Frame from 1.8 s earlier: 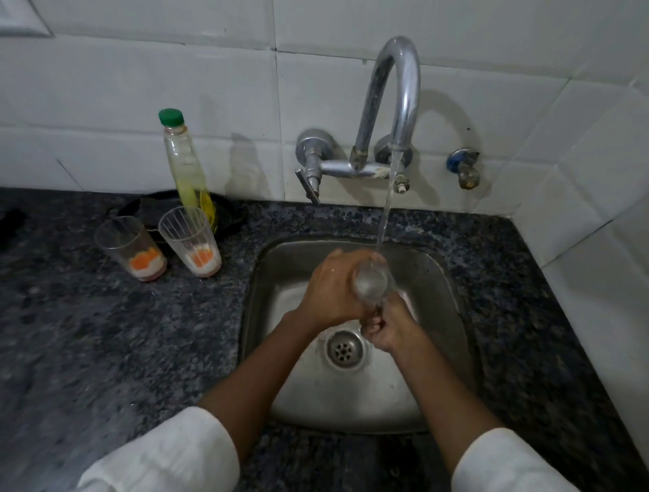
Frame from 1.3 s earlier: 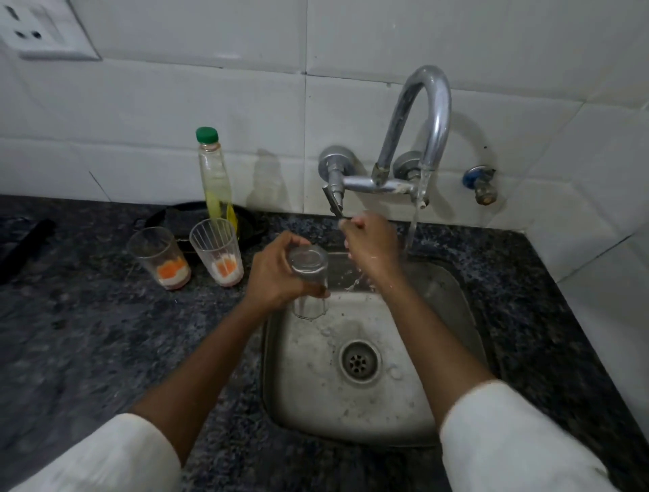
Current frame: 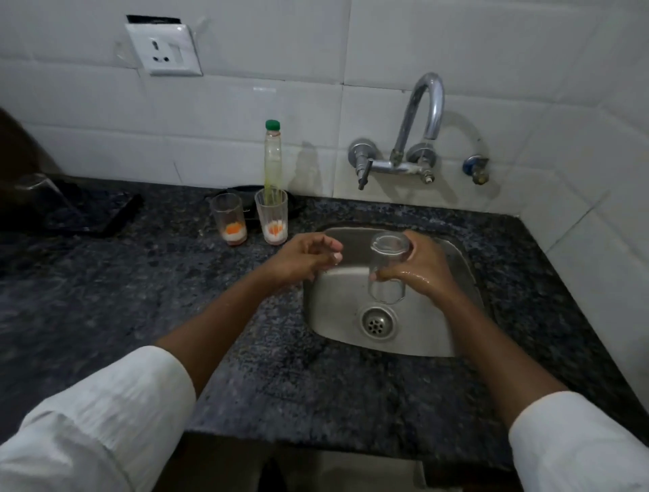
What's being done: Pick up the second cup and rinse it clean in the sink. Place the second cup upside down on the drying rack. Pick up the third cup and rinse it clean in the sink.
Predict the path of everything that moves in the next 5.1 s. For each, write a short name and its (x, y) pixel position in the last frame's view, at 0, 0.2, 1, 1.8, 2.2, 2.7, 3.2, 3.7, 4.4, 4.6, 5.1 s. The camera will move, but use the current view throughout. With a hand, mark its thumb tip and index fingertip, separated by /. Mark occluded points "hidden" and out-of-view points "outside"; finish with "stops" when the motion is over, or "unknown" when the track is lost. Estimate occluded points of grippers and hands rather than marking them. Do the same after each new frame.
clear faceted glass cup: (388, 268) (349, 254) (60, 149) (66, 172) (70, 177) (70, 177) (70, 177) hidden hidden hidden hidden
clear ribbed glass cup: (273, 216) (273, 216) (273, 216) (273, 216) (273, 216) (273, 216) (272, 213) (377, 224) (404, 209) (405, 210) (409, 211)
left hand: (339, 258)/(341, 252) (296, 250)/(297, 242) (15, 165)/(15, 158) (19, 159)/(22, 154) (95, 168)/(98, 162) (221, 190)/(223, 184) (235, 190)/(238, 184) (340, 187)/(336, 202) (365, 165)/(356, 187) (364, 166)/(362, 189) (372, 182)/(372, 202)
right hand: (373, 276)/(386, 250) (333, 267)/(349, 242) (47, 160)/(62, 137) (69, 186)/(74, 164) (115, 169)/(115, 164) (258, 187)/(259, 183) (251, 216)/(277, 201) (358, 225)/(384, 215) (390, 205)/(412, 194) (392, 206)/(414, 196) (395, 207)/(418, 198)

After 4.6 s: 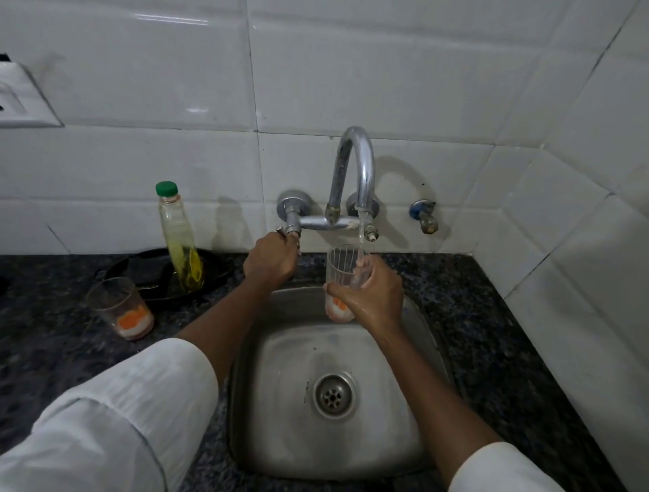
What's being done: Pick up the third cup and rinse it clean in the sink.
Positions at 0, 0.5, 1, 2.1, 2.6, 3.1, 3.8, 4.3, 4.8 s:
clear ribbed glass cup: (345, 284) (350, 288) (350, 294) (343, 310) (349, 311) (342, 308) (348, 306) (344, 321) (342, 318)
left hand: (293, 229)/(294, 256) (304, 249)/(308, 269) (336, 287)/(351, 295) (331, 290)/(345, 305) (334, 299)/(343, 312) (333, 300)/(345, 306) (333, 305)/(334, 300) (346, 308)/(348, 318) (366, 323)/(341, 292)
right hand: (327, 286)/(354, 269) (330, 289)/(359, 272) (345, 312)/(343, 294) (327, 330)/(316, 316) (331, 324)/(320, 320) (327, 310)/(320, 319) (328, 315)/(320, 323) (337, 349)/(328, 335) (357, 345)/(348, 336)

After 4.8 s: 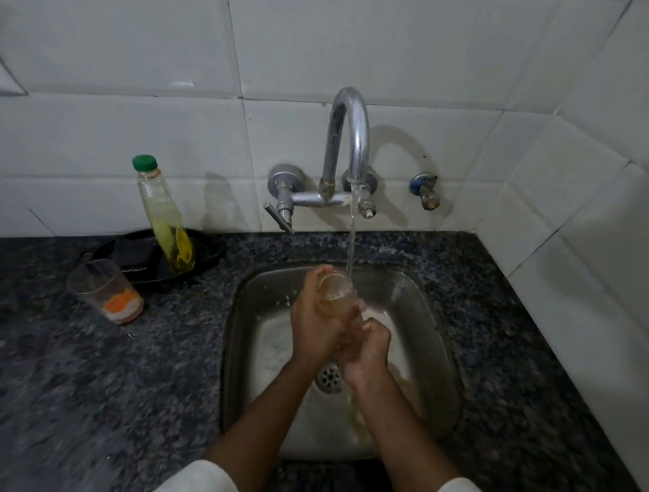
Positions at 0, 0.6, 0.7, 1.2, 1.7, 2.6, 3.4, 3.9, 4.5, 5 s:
left hand: (362, 304)/(336, 272) (317, 298)/(339, 305) (314, 292)/(336, 300) (324, 284)/(339, 303) (326, 287)/(335, 292) (328, 285)/(343, 297) (335, 291)/(334, 295) (331, 292)/(329, 292) (332, 288)/(342, 298) (354, 312)/(323, 287)
right hand: (353, 326)/(344, 317) (325, 316)/(316, 321) (318, 316)/(309, 320) (332, 324)/(329, 321) (321, 303)/(313, 314) (319, 308)/(315, 320) (325, 325)/(332, 343) (326, 310)/(321, 322) (338, 332)/(339, 331) (354, 313)/(340, 316)

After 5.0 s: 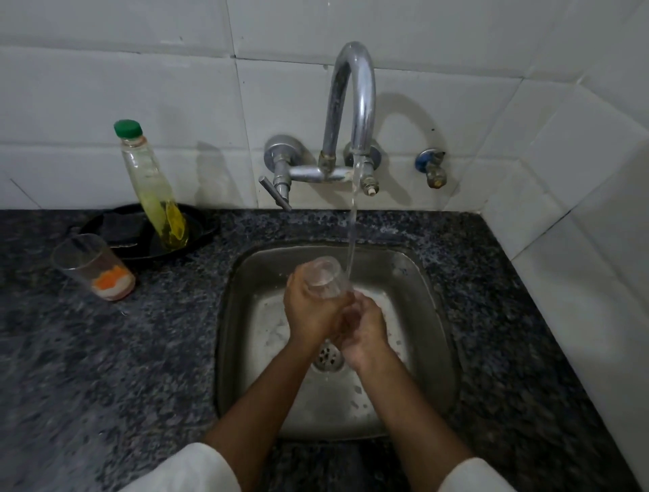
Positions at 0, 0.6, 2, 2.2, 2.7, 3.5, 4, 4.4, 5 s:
clear ribbed glass cup: (331, 288) (337, 294) (346, 279) (341, 281) (347, 274) (349, 282) (292, 286) (249, 282) (249, 292)
left hand: (353, 293)/(321, 267) (345, 292)/(366, 294) (368, 295)/(352, 265) (360, 309)/(362, 269) (369, 302)/(356, 272) (354, 317)/(338, 279) (311, 302)/(296, 263) (270, 293)/(251, 255) (261, 308)/(257, 260)
right hand: (353, 294)/(338, 297) (328, 234)/(335, 260) (342, 247)/(338, 267) (340, 251)/(337, 270) (342, 241)/(344, 264) (359, 243)/(361, 271) (335, 272)/(328, 278) (255, 188)/(286, 198) (231, 318)/(240, 270)

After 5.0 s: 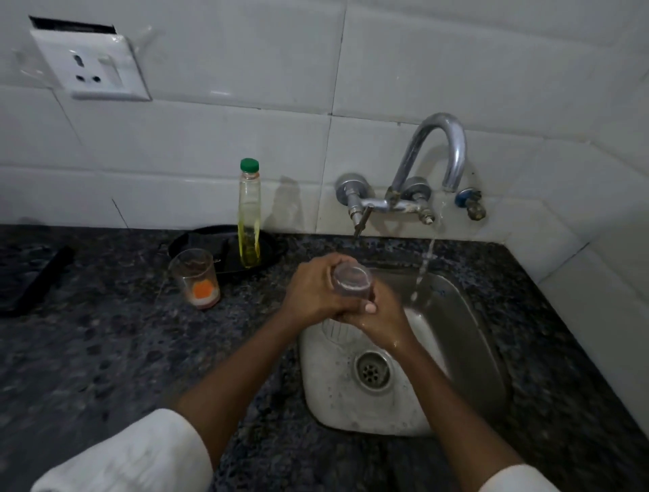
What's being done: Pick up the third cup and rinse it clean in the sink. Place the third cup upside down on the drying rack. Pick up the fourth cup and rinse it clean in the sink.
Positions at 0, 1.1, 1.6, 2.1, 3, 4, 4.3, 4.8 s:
clear ribbed glass cup: (347, 299) outside outside outside outside hidden hidden hidden
clear glass cup: (197, 279) (197, 279) (197, 279) (197, 279) (305, 277) (410, 271) (412, 269) (420, 269)
left hand: (375, 308)/(359, 272) outside outside (121, 260)/(121, 248) (271, 243)/(273, 241) (364, 204)/(352, 231) (354, 205)/(348, 228) (372, 239)/(373, 253)
right hand: (333, 320)/(341, 280) outside outside (144, 248)/(154, 242) (281, 286)/(303, 268) (397, 276)/(417, 256) (398, 273)/(419, 254) (406, 271)/(428, 256)

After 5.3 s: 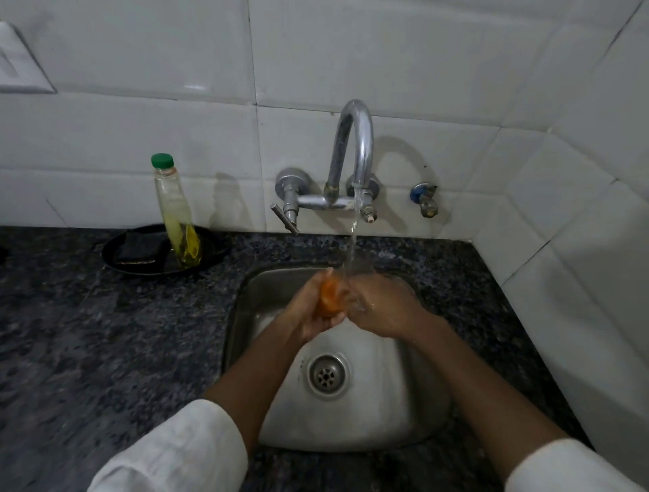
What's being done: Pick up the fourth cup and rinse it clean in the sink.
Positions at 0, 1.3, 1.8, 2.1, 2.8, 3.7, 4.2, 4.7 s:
clear glass cup: (343, 289) (336, 292) (340, 291) (340, 296) (339, 294) (339, 288) (340, 308) (339, 298)
left hand: (332, 269)/(348, 283) (327, 275)/(335, 289) (325, 284)/(340, 292) (328, 284)/(343, 301) (326, 278)/(351, 294) (356, 300)/(336, 258) (324, 286)/(336, 301) (325, 288)/(341, 298)
right hand: (347, 308)/(344, 302) (323, 312)/(315, 301) (331, 301)/(320, 301) (328, 299)/(325, 309) (325, 304)/(329, 315) (358, 300)/(346, 298) (328, 326)/(319, 313) (330, 301)/(316, 303)

